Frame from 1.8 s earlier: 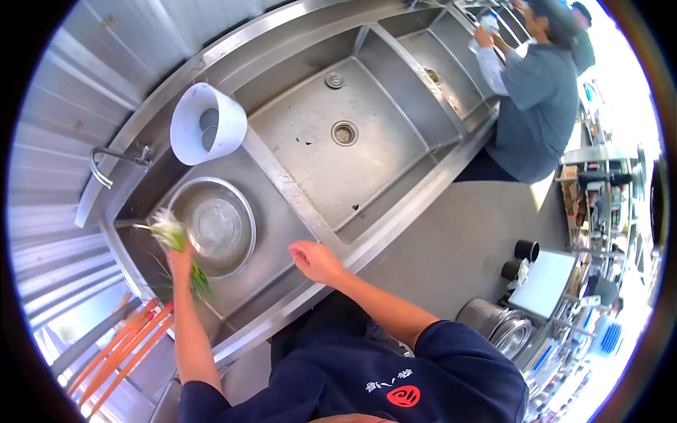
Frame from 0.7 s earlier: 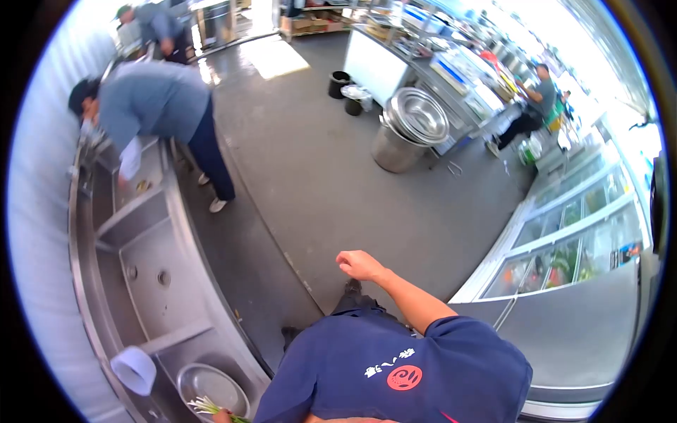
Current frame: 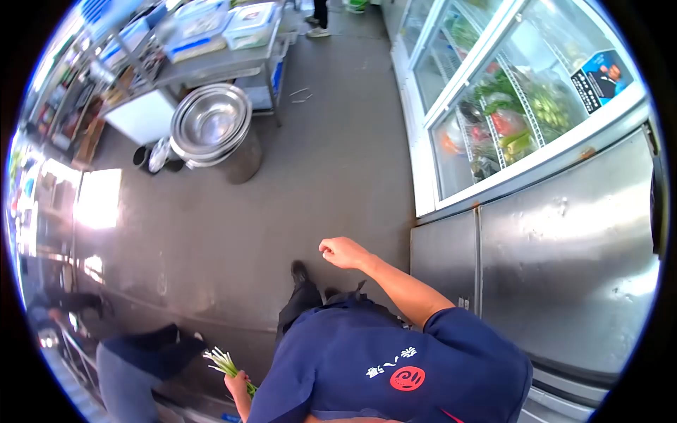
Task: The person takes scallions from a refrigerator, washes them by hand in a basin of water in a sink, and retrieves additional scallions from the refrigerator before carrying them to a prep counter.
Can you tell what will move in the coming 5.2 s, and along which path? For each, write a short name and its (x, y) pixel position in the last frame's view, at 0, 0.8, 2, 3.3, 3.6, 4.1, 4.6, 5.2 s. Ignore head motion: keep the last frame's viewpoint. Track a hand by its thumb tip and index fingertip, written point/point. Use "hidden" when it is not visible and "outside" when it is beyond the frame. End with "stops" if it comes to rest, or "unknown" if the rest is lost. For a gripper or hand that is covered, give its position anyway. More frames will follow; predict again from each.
bunch of scallions: (235, 374) (252, 104) (369, 18) (385, 31) (384, 34) (381, 36) (431, 33) (519, 62)
glass refrigerator door: (518, 106) (518, 106) (500, 68) (536, 106) stops
clear bag of bok choy: (545, 106) (545, 106) (545, 106) (550, 101) (549, 102) (556, 114) (548, 85) (547, 83)
left hand: (242, 372)/(238, 369) (260, 104)/(257, 108) (372, 21)/(372, 22) (391, 34)/(389, 33) (391, 37)/(389, 36) (387, 39)/(385, 38) (434, 37)/(433, 36) (520, 64)/(525, 67)
right hand: (326, 254)/(324, 251) (430, 126)/(430, 123) (423, 49)/(430, 55) (542, 88)/(559, 87) (547, 92)/(556, 93) (568, 114)/(575, 117) (538, 85)/(539, 82) (555, 88)/(563, 91)

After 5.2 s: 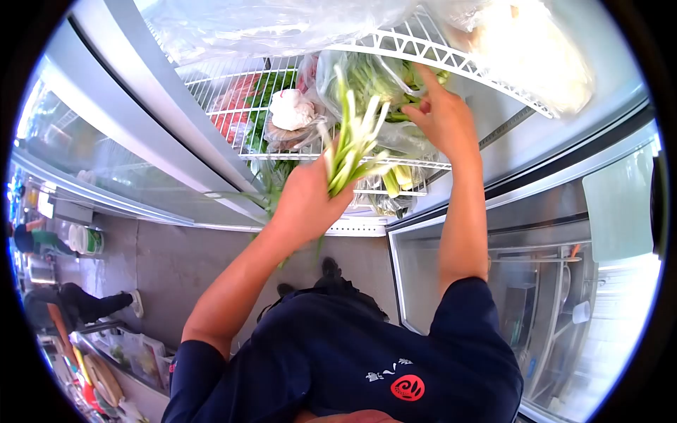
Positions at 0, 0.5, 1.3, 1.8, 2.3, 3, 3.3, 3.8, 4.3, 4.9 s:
bunch of scallions: (333, 174) (342, 183) (336, 189) (348, 154) (308, 210) (279, 221) (275, 215) (283, 221) (285, 225) (276, 246)
clear bag of bok choy: (376, 95) (392, 93) (383, 95) (354, 81) (360, 81) (280, 83) (285, 78) stops
small knotted bag of greens: hidden hidden hidden hidden hidden (431, 102) (431, 102) (445, 101) (449, 103) (442, 113)
left hand: (351, 182)/(347, 159) (348, 193)/(351, 173) (346, 203)/(352, 171) (368, 155)/(372, 121) (327, 222)/(339, 186) (292, 226)/(297, 204) (287, 223)/(292, 200) (294, 226)/(299, 205) (296, 235)/(299, 211) (287, 253)/(288, 235)
right hand: (413, 99)/(421, 75) (403, 50)/(411, 19) (431, 28)/(432, 24) (403, 131)/(397, 89) (423, 28)/(414, 18) (250, 66)/(263, 58) (348, 63)/(359, 55) (464, 109)/(466, 104) (443, 121)/(449, 100) (379, 130)/(387, 105)

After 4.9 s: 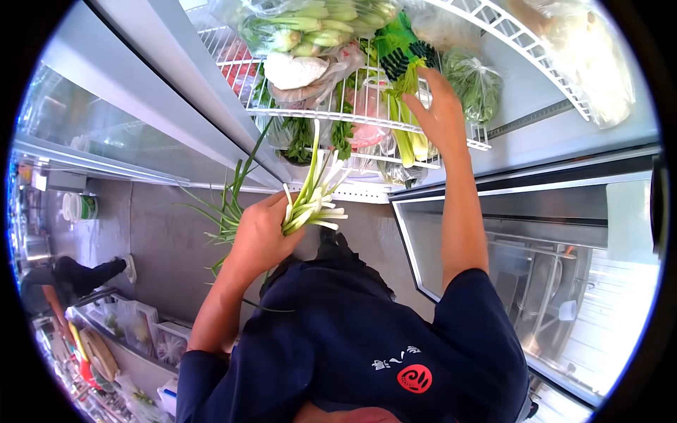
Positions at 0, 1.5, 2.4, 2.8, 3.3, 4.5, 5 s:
bunch of scallions: (286, 217) (282, 274) (279, 270) (283, 267) (281, 271) (279, 271) (284, 254)
leafy celery bunch: (342, 132) (352, 122) (305, 128) (305, 128) hidden hidden hidden
clear bag of long green stalks: hidden (334, 109) (315, 118) (326, 109) (372, 78) (352, 116) (352, 116)
clear bag of thin green vegetables: (402, 172) (402, 172) (402, 172) (402, 172) (402, 172) (381, 130) (386, 169)
left hand: (299, 225)/(301, 204) (291, 276)/(288, 269) (286, 270)/(285, 261) (291, 268)/(289, 261) (289, 273)/(287, 266) (283, 271)/(281, 266) (290, 252)/(287, 247)
right hand: (410, 94)/(423, 69) (384, 86)/(391, 80) (315, 132)/(322, 104) (337, 130)/(338, 118) (411, 84)/(410, 74) (372, 153)/(375, 151) (376, 213)/(376, 209)

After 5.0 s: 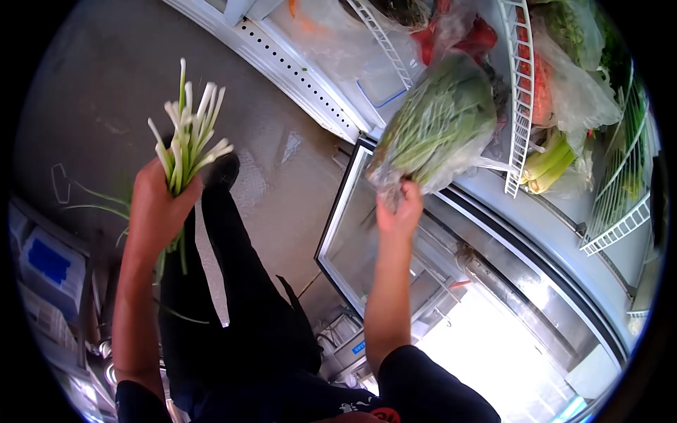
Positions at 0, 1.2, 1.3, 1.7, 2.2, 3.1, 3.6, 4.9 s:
bunch of scallions: (178, 174) (272, 185) (229, 180) (71, 224) hidden hidden hidden hidden
glass refrigerator door: (460, 275) (460, 275) (460, 275) (460, 275) (460, 275) (460, 275) (506, 303) hidden
clear bag of thin green vegetables: (436, 125) (480, 84) (478, 70) (458, 113) (458, 113) (458, 113) (458, 113) hidden
left hand: (193, 177)/(191, 157) (298, 186)/(299, 168) (257, 172)/(258, 153) (72, 204)/(79, 161) unknown
right hand: (399, 182)/(402, 175) (462, 106)/(465, 104) (458, 84)/(466, 83) (369, 188)/(392, 166) (358, 323)/(358, 314) (341, 337)/(346, 312) (339, 398)/(352, 367) unknown

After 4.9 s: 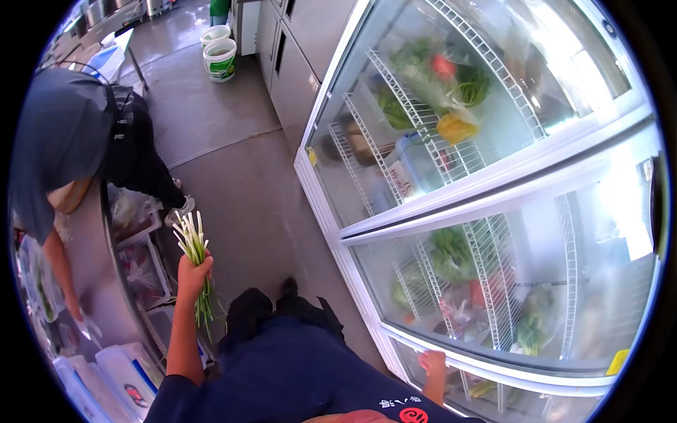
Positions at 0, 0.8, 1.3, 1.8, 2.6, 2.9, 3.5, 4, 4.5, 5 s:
bunch of scallions: (198, 264) (253, 177) (265, 188) (189, 184) (173, 152) (176, 148) (174, 151) (174, 151) (186, 175) (231, 199)
glass refrigerator door: (497, 397) (552, 209) stops
glass refrigerator door: (444, 106) (450, 113) (400, 94) (237, 28) (211, 92) (211, 92) (211, 92) (211, 92) (211, 92) (271, 62)
large clear bag of leafy greens: (428, 74) (428, 74) (428, 74) (428, 74) (461, 66) (470, 90) (429, 75) (441, 84) stops
left hand: (211, 259)/(209, 257) (265, 186)/(265, 184) (276, 203)/(288, 196) (205, 181)/(203, 175) (179, 143)/(181, 138) (181, 137)/(185, 137) (180, 140)/(184, 138) (181, 143)/(184, 141) (193, 174)/(197, 166) (247, 210)/(245, 205)
right hand: (425, 351)/(426, 349) (420, 203)/(426, 201) (296, 229)/(301, 225) (269, 175)/(264, 170) (455, 63)/(466, 54) (471, 68)/(483, 64) (416, 86)/(414, 67) (408, 91)/(408, 77) (298, 223)/(294, 223) (277, 236)/(288, 203)

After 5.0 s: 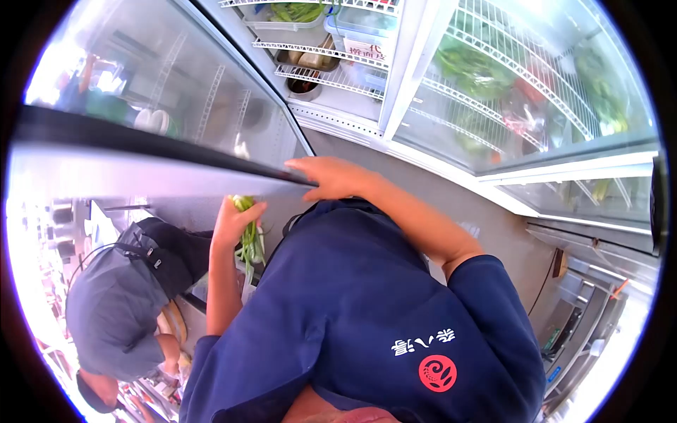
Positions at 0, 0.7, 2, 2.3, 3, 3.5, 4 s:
bunch of scallions: (245, 211) (275, 151) (310, 136) (286, 129) (167, 136) (117, 141) (92, 164)
glass refrigerator door: (169, 100) (263, 15) (292, 17) (292, 17) (292, 17) (292, 17) hidden
left hand: (264, 205)/(260, 203) (302, 152)/(307, 131) (326, 137)/(323, 133) (309, 130)/(301, 133) (182, 136)/(181, 131) (126, 142)/(124, 138) (98, 162)/(97, 165)
right hand: (307, 199)/(290, 165) (355, 129)/(378, 105) (376, 133)/(376, 133) (333, 132)/(324, 109) (145, 123)/(150, 121) (101, 129)/(105, 129) (81, 156)/(84, 161)

